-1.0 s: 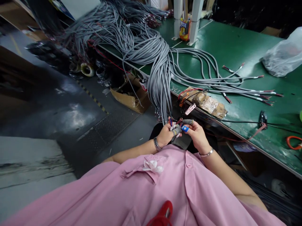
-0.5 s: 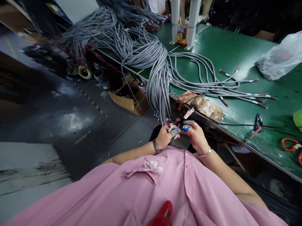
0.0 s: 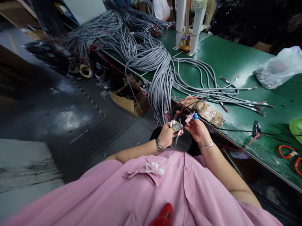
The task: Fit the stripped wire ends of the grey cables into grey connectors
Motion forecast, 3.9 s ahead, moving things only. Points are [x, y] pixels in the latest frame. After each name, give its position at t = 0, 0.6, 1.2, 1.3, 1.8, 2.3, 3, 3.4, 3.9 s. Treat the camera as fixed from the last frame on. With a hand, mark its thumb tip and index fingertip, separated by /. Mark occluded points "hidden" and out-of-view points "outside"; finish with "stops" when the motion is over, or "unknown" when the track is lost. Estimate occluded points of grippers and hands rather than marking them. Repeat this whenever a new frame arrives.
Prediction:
bunch of grey cables with stripped ends: [174, 125] [176, 125] [173, 129] [174, 131] [172, 139] [142, 143] [153, 141] [139, 142] [127, 145]
left hand: [182, 125]/[180, 128] [184, 125]/[181, 128] [182, 134]/[183, 130] [184, 137]/[184, 133] [182, 148]/[186, 140] [152, 140]/[155, 140] [160, 139]/[167, 136] [139, 135]/[148, 135] [119, 141]/[131, 140]
right hand: [195, 115]/[189, 118] [198, 116]/[189, 119] [195, 127]/[192, 126] [190, 132]/[188, 130] [190, 139]/[188, 135] [194, 142]/[192, 138] [183, 144]/[182, 139] [165, 144]/[164, 137] [163, 137]/[160, 127]

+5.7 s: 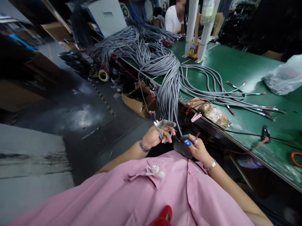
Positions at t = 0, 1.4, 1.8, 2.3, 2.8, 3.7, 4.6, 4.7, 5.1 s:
bunch of grey cables with stripped ends: [159, 127] [179, 133] [177, 130] [179, 130] [179, 133] [177, 130] [182, 123] stops
left hand: [166, 125]/[174, 127] [188, 137]/[184, 139] [186, 132]/[184, 133] [186, 132]/[184, 135] [187, 136]/[184, 139] [185, 132]/[184, 136] [189, 126]/[187, 128] [189, 124]/[187, 126] [191, 126]/[189, 128]
right hand: [186, 142]/[182, 140] [189, 132]/[189, 133] [189, 134]/[188, 135] [187, 131]/[186, 130] [193, 128]/[194, 132] [188, 131]/[188, 133] [202, 115]/[194, 119] [202, 114]/[194, 118] [201, 113]/[196, 118]

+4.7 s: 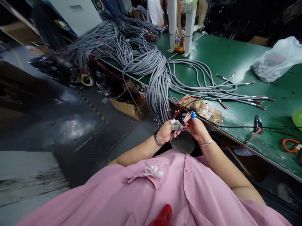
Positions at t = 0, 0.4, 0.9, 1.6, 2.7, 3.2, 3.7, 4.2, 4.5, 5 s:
right hand: [194, 113]/[186, 118] [192, 112]/[188, 117] [195, 115]/[188, 119] [192, 115]/[188, 119] [194, 114]/[187, 118] [192, 113]/[188, 118] [197, 112]/[187, 117] [191, 114]/[187, 116] [192, 113]/[187, 116] [188, 125]/[183, 127]

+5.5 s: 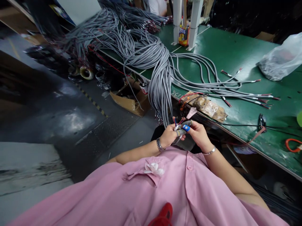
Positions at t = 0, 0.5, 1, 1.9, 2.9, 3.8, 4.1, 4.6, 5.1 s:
bunch of grey cables with stripped ends: [177, 128] [174, 126] [177, 121] [178, 121] [178, 121] [176, 121] [177, 122] [176, 127] [176, 126]
left hand: [187, 132]/[184, 131] [183, 126]/[181, 128] [187, 122]/[186, 124] [186, 124]/[185, 125] [187, 122]/[185, 124] [185, 121]/[184, 123] [186, 122]/[184, 124] [187, 129]/[184, 131] [186, 128]/[185, 131]
right hand: [185, 127]/[184, 127] [187, 127]/[188, 128] [197, 111]/[190, 116] [201, 110]/[190, 114] [195, 109]/[190, 112] [196, 111]/[190, 114] [195, 109]/[190, 113] [187, 125]/[186, 126] [189, 129]/[188, 124]

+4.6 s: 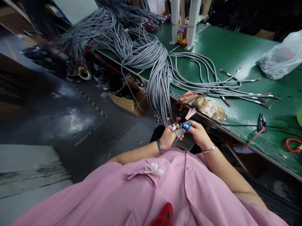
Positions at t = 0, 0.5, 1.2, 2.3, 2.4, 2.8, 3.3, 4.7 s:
bunch of grey cables with stripped ends: [175, 129] [174, 127] [172, 128] [171, 127] [170, 127] [170, 125] [176, 121] [176, 123]
left hand: [185, 131]/[183, 132] [185, 129]/[183, 132] [182, 128]/[182, 130] [180, 126]/[179, 128] [179, 125]/[179, 128] [179, 124]/[180, 127] [184, 123]/[185, 125] [186, 123]/[185, 126]
right hand: [185, 126]/[184, 127] [188, 130]/[187, 125] [184, 125]/[183, 126] [183, 125]/[184, 126] [183, 125]/[184, 127] [199, 115]/[191, 119] [198, 110]/[189, 115] [197, 112]/[190, 117]

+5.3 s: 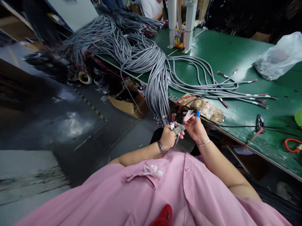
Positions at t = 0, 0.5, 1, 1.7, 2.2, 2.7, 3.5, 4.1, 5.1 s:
bunch of grey cables with stripped ends: [174, 127] [172, 125] [174, 125] [172, 129] [171, 129] [175, 125] [172, 126] [175, 125] [169, 131]
left hand: [184, 127]/[182, 130] [182, 123]/[181, 126] [183, 123]/[181, 126] [181, 127]/[180, 131] [182, 129]/[180, 132] [184, 124]/[182, 126] [182, 125]/[180, 128] [185, 123]/[182, 126] [178, 132]/[181, 129]
right hand: [199, 112]/[188, 117] [195, 112]/[188, 117] [194, 111]/[189, 114] [185, 127]/[184, 127] [188, 125]/[185, 126] [194, 113]/[187, 118] [196, 113]/[189, 116] [194, 111]/[184, 115] [198, 133]/[194, 130]

